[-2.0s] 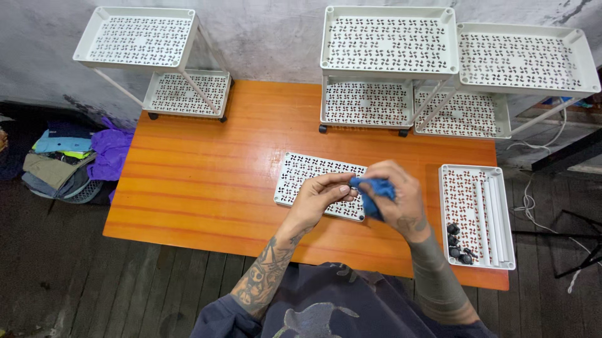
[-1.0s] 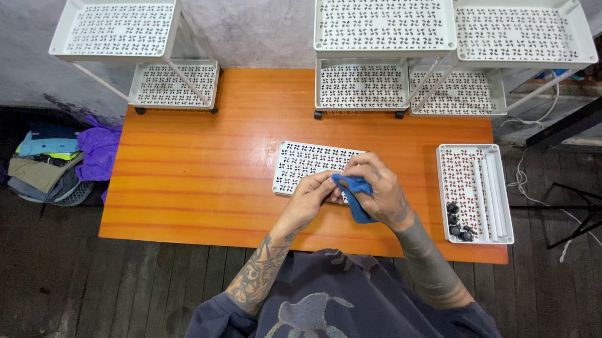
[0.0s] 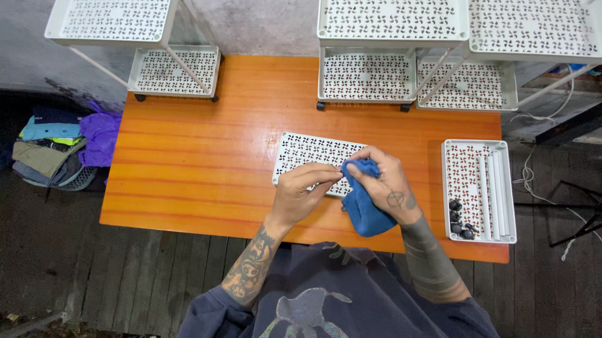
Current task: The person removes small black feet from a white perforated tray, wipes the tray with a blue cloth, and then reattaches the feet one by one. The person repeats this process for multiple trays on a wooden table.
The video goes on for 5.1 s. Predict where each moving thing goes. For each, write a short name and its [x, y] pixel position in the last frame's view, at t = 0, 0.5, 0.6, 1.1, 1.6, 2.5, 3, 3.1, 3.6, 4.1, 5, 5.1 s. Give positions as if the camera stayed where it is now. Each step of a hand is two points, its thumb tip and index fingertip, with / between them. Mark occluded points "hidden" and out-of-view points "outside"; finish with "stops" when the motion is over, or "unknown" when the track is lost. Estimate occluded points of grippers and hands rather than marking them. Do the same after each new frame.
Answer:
blue cloth: [363, 202] [347, 201] [347, 184] [298, 177] [291, 170] [281, 166] [282, 172] [284, 173] [317, 204] [431, 252] [516, 296] [517, 287]
small black foot peg: [341, 173] [324, 178] [318, 180] [301, 160] [288, 144] [275, 142] [279, 149] [280, 148] [291, 139] stops
small black foot peg: [470, 227] [470, 227] [470, 227] [470, 227] [470, 227] [470, 227] [470, 227] [470, 227] [470, 227] [470, 227] [473, 229] [486, 227]
left hand: [334, 183]/[337, 175] [312, 177]/[316, 178] [307, 177]/[312, 182] [289, 169]/[284, 174] [267, 144]/[272, 133] [280, 139]/[282, 140] [283, 146]/[284, 147] [283, 145]/[284, 145] [291, 155]/[290, 146] [446, 229]/[445, 224] [470, 232]/[472, 227] [484, 231]/[483, 225]
right hand: [350, 170]/[352, 164] [336, 179]/[337, 171] [334, 176]/[336, 169] [293, 180]/[293, 164] [283, 145]/[288, 141] [280, 145]/[283, 139] [279, 147]/[283, 142] [279, 150]/[283, 142] [319, 186]/[324, 181] [439, 234]/[442, 228] [533, 287]/[530, 285] [527, 277]/[527, 273]

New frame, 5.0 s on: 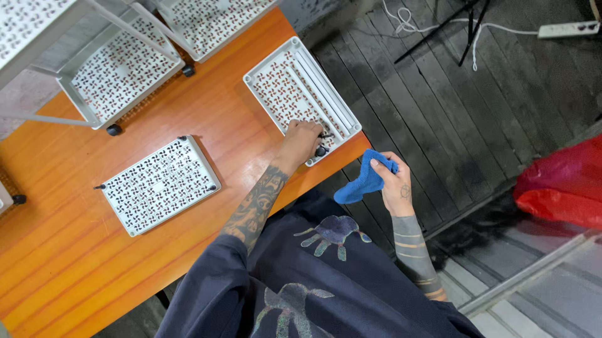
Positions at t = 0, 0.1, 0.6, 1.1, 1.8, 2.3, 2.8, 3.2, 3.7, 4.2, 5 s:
blue cloth: [365, 178] [358, 173] [234, 175] [129, 226] [120, 258] [106, 257] [69, 265] [105, 259] [86, 271] [118, 269] [121, 264]
small black foot peg: [324, 135] [324, 130] [228, 166] [79, 220] [68, 235] hidden hidden hidden [51, 255] [54, 256] [58, 258]
left hand: [320, 141]/[320, 135] [321, 137]/[320, 131] [226, 168]/[231, 162] [96, 225]/[80, 217] [72, 239]/[67, 226] [92, 225]/[94, 211] [91, 228]/[107, 221] [60, 254]/[45, 251] [53, 257]/[57, 247] [59, 265]/[43, 264] [67, 259]/[56, 255]
right hand: [372, 162]/[372, 160] [359, 159]/[361, 154] [222, 164]/[223, 152] [110, 203]/[114, 193] [85, 225]/[95, 223] [79, 235]/[86, 223] [57, 256]/[45, 242] [74, 234]/[89, 229] [66, 253]/[65, 242] [82, 235]/[100, 236] [88, 236]/[103, 234]

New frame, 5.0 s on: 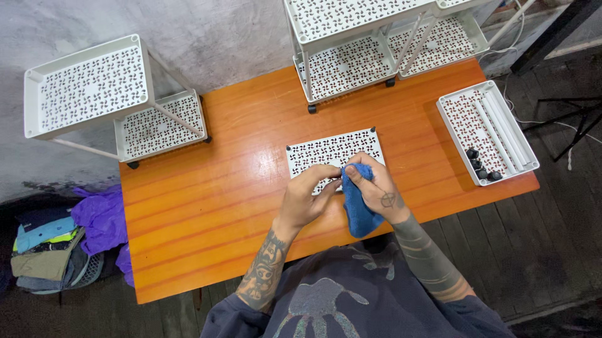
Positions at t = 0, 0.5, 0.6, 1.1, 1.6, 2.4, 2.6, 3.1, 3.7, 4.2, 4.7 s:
blue cloth: [358, 201] [364, 199] [359, 196] [356, 202] [353, 194] [352, 197] [348, 198] [356, 207] [413, 200] [419, 183] [425, 161]
small black foot peg: [340, 173] [338, 173] [338, 173] [337, 173] [337, 173] [336, 173] [341, 175] [351, 181] [397, 176] [393, 183] [363, 205]
left hand: [335, 178]/[336, 170] [330, 176]/[334, 170] [332, 177]/[335, 172] [330, 179]/[333, 176] [334, 177]/[334, 170] [329, 170]/[332, 186] [334, 175]/[336, 193] [345, 185]/[345, 190] [399, 187]/[395, 182] [393, 188]/[389, 188] [370, 199]/[366, 204]
right hand: [348, 167]/[347, 173] [352, 171]/[356, 162] [346, 170]/[349, 165] [348, 163]/[343, 164] [341, 174]/[341, 165] [350, 171]/[345, 161] [342, 175]/[339, 168] [355, 172]/[342, 167] [402, 177]/[389, 171] [413, 169]/[416, 152] [377, 208]/[365, 195]

